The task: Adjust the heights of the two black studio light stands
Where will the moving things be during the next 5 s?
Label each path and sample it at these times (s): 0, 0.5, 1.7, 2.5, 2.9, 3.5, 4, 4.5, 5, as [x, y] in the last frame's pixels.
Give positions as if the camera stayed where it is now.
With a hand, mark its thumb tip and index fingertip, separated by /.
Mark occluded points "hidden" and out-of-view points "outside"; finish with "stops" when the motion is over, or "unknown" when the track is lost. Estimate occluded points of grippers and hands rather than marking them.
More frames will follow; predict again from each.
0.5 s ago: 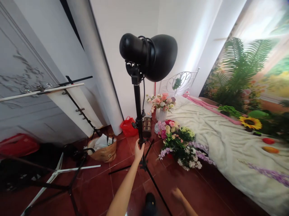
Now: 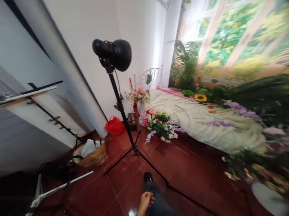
left hand: [153, 192]/[152, 195] outside unknown

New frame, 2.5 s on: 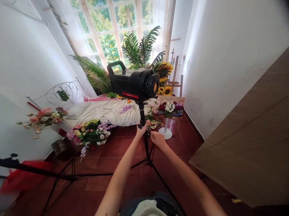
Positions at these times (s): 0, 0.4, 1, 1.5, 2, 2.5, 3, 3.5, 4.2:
black light stand with red-striped LED light: [143, 120] [142, 120] [142, 121] [142, 121] [142, 121] [142, 118] [139, 104] [141, 118] [139, 99]
left hand: [149, 121]/[147, 124] [149, 122]/[147, 124] [148, 122]/[147, 123] [148, 122]/[146, 123] [144, 126]/[142, 123] [143, 131]/[139, 125] [146, 129]/[145, 127] [146, 130]/[144, 125] [147, 123]/[146, 126]
right hand: [153, 137]/[153, 138] [147, 141]/[149, 135] [146, 143]/[147, 137] [145, 146]/[144, 140] [143, 132]/[145, 126] [137, 124]/[139, 124] [132, 109]/[135, 109] [136, 124]/[139, 122] [130, 104]/[134, 102]

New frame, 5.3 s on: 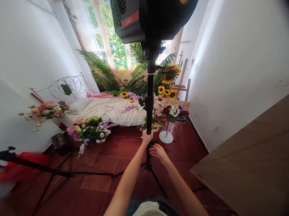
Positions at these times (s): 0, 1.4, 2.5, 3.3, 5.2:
right hand: [153, 144]/[153, 145] [155, 143]/[155, 148] [154, 143]/[154, 147] [153, 142]/[153, 146] [20, 180]/[29, 174]

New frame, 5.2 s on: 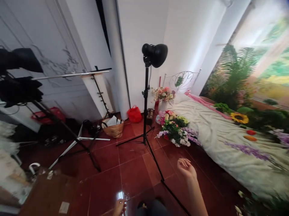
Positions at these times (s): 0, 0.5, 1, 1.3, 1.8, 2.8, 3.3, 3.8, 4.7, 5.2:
black light stand with dome reflector lamp: [146, 92] [146, 92] [146, 92] [146, 92] [145, 92] [146, 94] [145, 94] [146, 87] [145, 100] [145, 97]
right hand: [185, 164]/[191, 164] [162, 139]/[166, 140] [159, 114]/[160, 116] [159, 111]/[160, 113] [153, 107]/[154, 107] [147, 104]/[148, 105] stops

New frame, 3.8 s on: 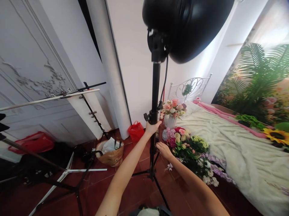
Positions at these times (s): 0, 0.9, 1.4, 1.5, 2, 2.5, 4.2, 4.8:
black light stand with dome reflector lamp: [154, 116] [152, 135] [152, 131] [152, 134] [152, 138] [152, 140] stops
left hand: [161, 122]/[158, 124] [158, 142]/[157, 143] [158, 136]/[157, 137] [158, 139]/[157, 140] [157, 143]/[157, 145] [157, 145]/[156, 146] [157, 144]/[157, 144] [158, 147]/[157, 146]

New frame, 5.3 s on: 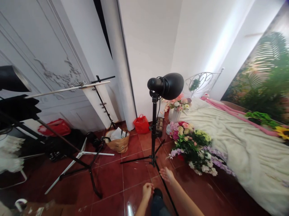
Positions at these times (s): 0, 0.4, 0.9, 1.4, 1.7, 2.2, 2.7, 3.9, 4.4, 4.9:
left hand: [154, 181]/[154, 185] outside outside unknown
right hand: [164, 165]/[162, 169] outside unknown

